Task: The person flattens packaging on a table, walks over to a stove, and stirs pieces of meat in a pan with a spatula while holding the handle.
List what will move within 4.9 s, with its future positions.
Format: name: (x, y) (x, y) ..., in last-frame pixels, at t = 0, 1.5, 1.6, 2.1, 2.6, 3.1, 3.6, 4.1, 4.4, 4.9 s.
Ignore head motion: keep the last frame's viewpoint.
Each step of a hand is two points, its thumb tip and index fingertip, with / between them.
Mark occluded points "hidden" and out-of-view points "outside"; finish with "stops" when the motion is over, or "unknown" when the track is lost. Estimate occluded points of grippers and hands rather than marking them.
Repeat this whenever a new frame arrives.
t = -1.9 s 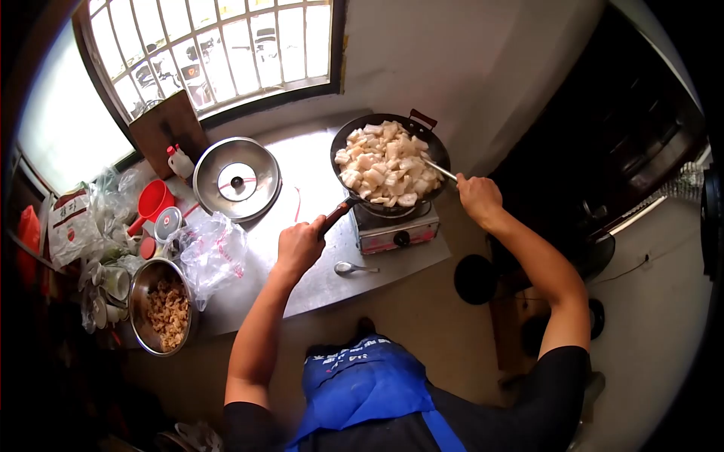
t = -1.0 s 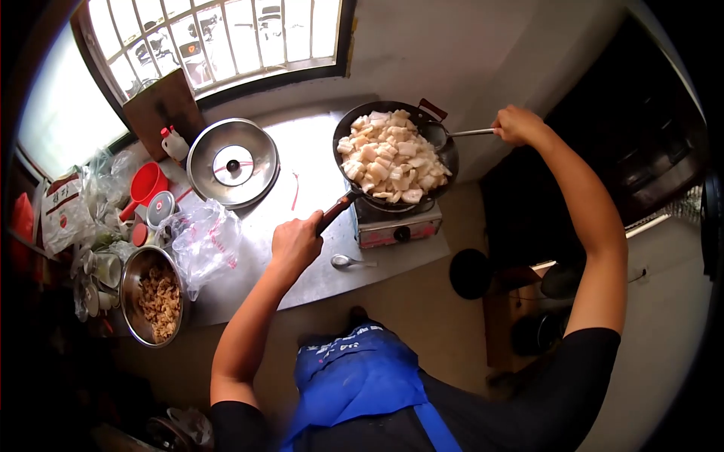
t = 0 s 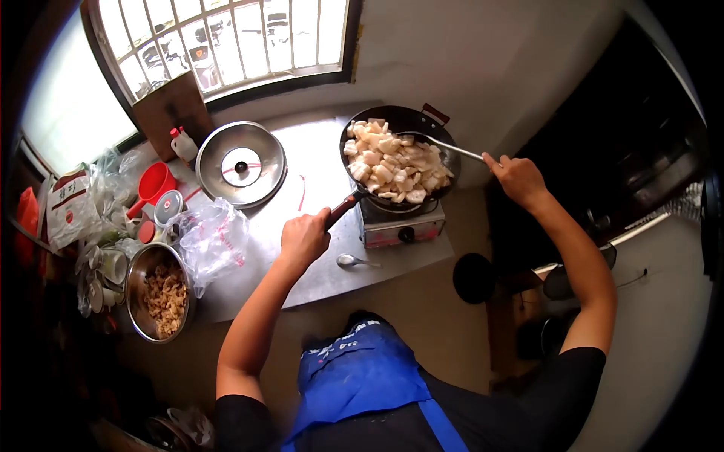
long metal spatula: (448, 147) (420, 187) (426, 187) (452, 165) (414, 174) (394, 171) (431, 164) (369, 155) (380, 153) (410, 153)
left hand: (321, 231)/(324, 220) (331, 234)/(336, 206) (332, 234)/(336, 207) (331, 226)/(326, 210) stops
right hand: (501, 169)/(487, 155) (441, 211)/(441, 195) (450, 209)/(450, 198) (503, 172)/(506, 172) (456, 140)/(451, 143) (429, 178)/(432, 174) (484, 170)/(481, 166) (401, 148)/(408, 149) (417, 156)/(422, 158) (458, 157)/(459, 156)

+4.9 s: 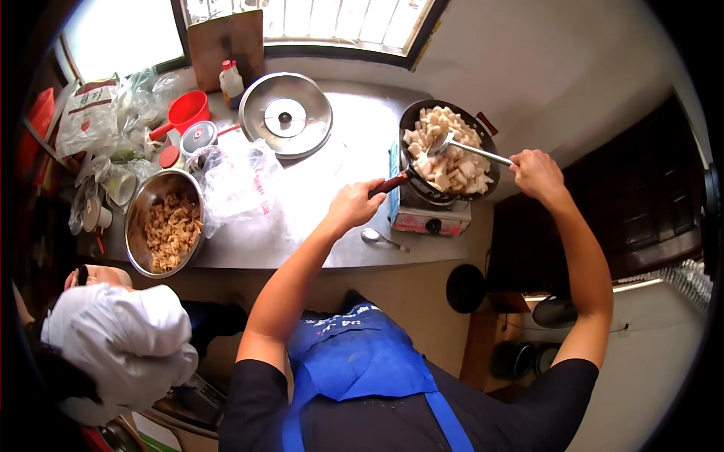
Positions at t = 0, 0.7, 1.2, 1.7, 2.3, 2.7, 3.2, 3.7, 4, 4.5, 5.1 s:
long metal spatula: (475, 150) (453, 116) (484, 149) (527, 191) (473, 197) (468, 196) (467, 205) (465, 202) (463, 202) (463, 201) (498, 202)
left hand: (381, 195)/(381, 179) (382, 197)/(382, 181) (383, 196)/(381, 180) (386, 200)/(380, 184) (371, 193)/(373, 189) (372, 203)/(371, 190) unknown
right hand: (517, 167)/(516, 167) (491, 117)/(490, 120) (513, 169)/(516, 175) (568, 210)/(565, 210) (493, 224)/(495, 227) (478, 217)/(480, 219) (472, 234)/(482, 219) (472, 233)/(482, 221) (472, 231)/(480, 221) (475, 228)/(479, 219) (533, 241)/(523, 235)

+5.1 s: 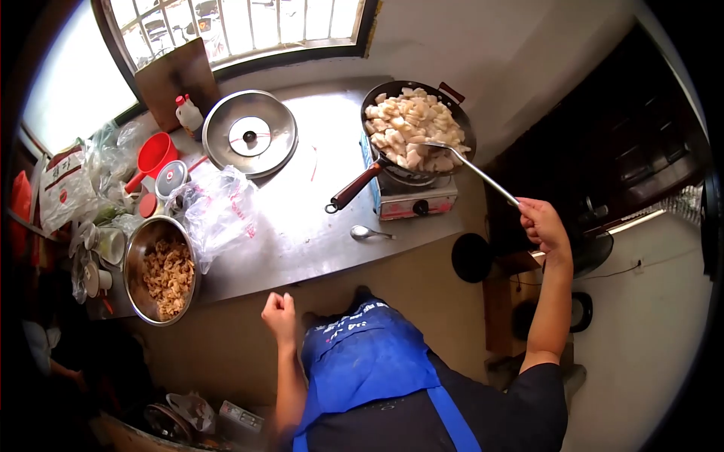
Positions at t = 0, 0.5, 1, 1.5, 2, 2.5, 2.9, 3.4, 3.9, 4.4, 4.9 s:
long metal spatula: (477, 171) (442, 141) (467, 167) (434, 156) hidden hidden hidden (438, 174) stops
left hand: (286, 295)/(282, 309) (300, 321)/(300, 318) (298, 378)/(299, 377) (280, 333)/(284, 341) (313, 410)/(320, 413) (354, 421)/(359, 418) (451, 389)/(456, 385) (471, 412)/(470, 408) (478, 391)/(480, 388) (475, 409)/(476, 407) (460, 414)/(462, 415)
right hand: (522, 204)/(512, 200) (473, 177)/(470, 166) (501, 219)/(496, 214) (453, 201)/(461, 188) (304, 272)/(290, 259) (252, 361)/(240, 359) (361, 415)/(348, 417) (458, 448)/(452, 451) (466, 420)/(457, 422) (449, 407)/(439, 406) (410, 389)/(399, 387)

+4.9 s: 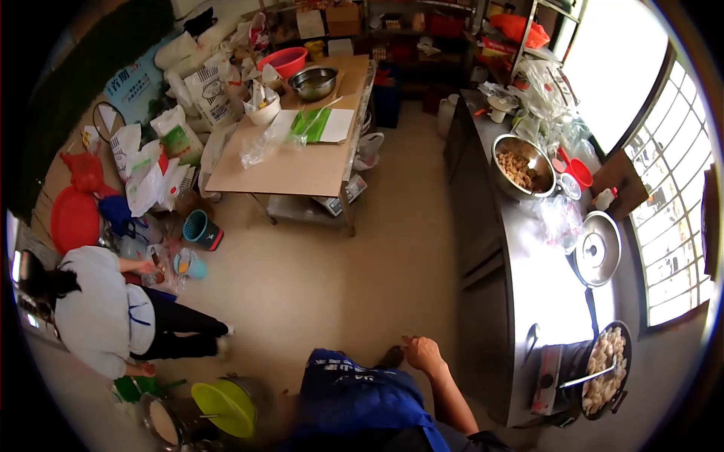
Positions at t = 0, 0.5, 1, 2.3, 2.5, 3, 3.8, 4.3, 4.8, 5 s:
left hand: (295, 391)/(288, 392) (293, 333)/(288, 326) (277, 248)/(278, 252) (292, 265)/(295, 272) (292, 267)/(293, 275) (293, 274)/(290, 274) (292, 264)/(295, 272) (293, 271)/(297, 277) stops
right hand: (402, 349)/(404, 340) (397, 297)/(401, 290) (356, 229)/(361, 223) (376, 221)/(380, 216) (379, 224)/(383, 219) (385, 228)/(391, 223) (379, 228)/(384, 222) (372, 226)/(377, 221) stops

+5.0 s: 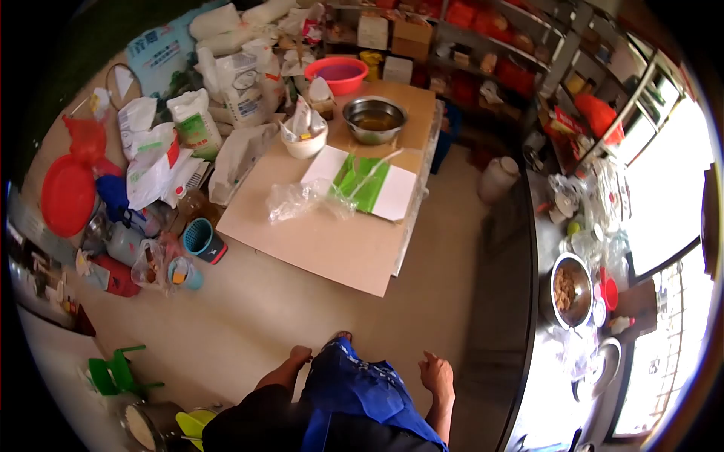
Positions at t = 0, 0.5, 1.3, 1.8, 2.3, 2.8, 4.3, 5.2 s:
black wok of meat pieces: outside outside outside outside outside outside outside (622, 446)
left hand: (310, 351)/(311, 357) (313, 352)/(311, 356) (316, 346)/(313, 349) (308, 345)/(308, 351) (307, 353)/(305, 357) (309, 352)/(302, 346) (577, 433)/(587, 427) (573, 443)/(578, 442)
right hand: (423, 363)/(427, 353) (423, 363)/(427, 353) (419, 360)/(424, 351) (413, 354)/(417, 345) (412, 351)/(417, 341) (411, 360)/(415, 349) unknown

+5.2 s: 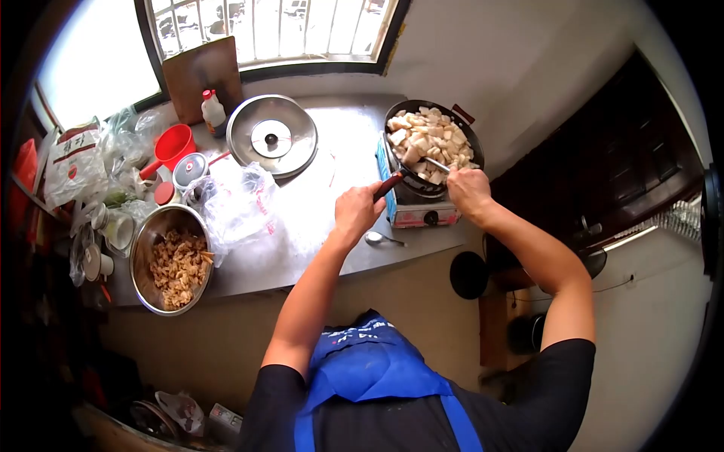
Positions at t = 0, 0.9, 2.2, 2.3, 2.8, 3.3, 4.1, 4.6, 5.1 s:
long metal spatula: (437, 164) (480, 163) (477, 163) (479, 167) (484, 186) (492, 195) (493, 190) (503, 151) (506, 152)
right hand: (455, 179)/(457, 179) (514, 179)/(516, 185) (497, 178)/(498, 179) (496, 189)/(497, 190) (476, 194)/(471, 204) (464, 204)/(462, 217) (476, 223)/(482, 215) (523, 162)/(522, 150) (524, 139)/(526, 138)

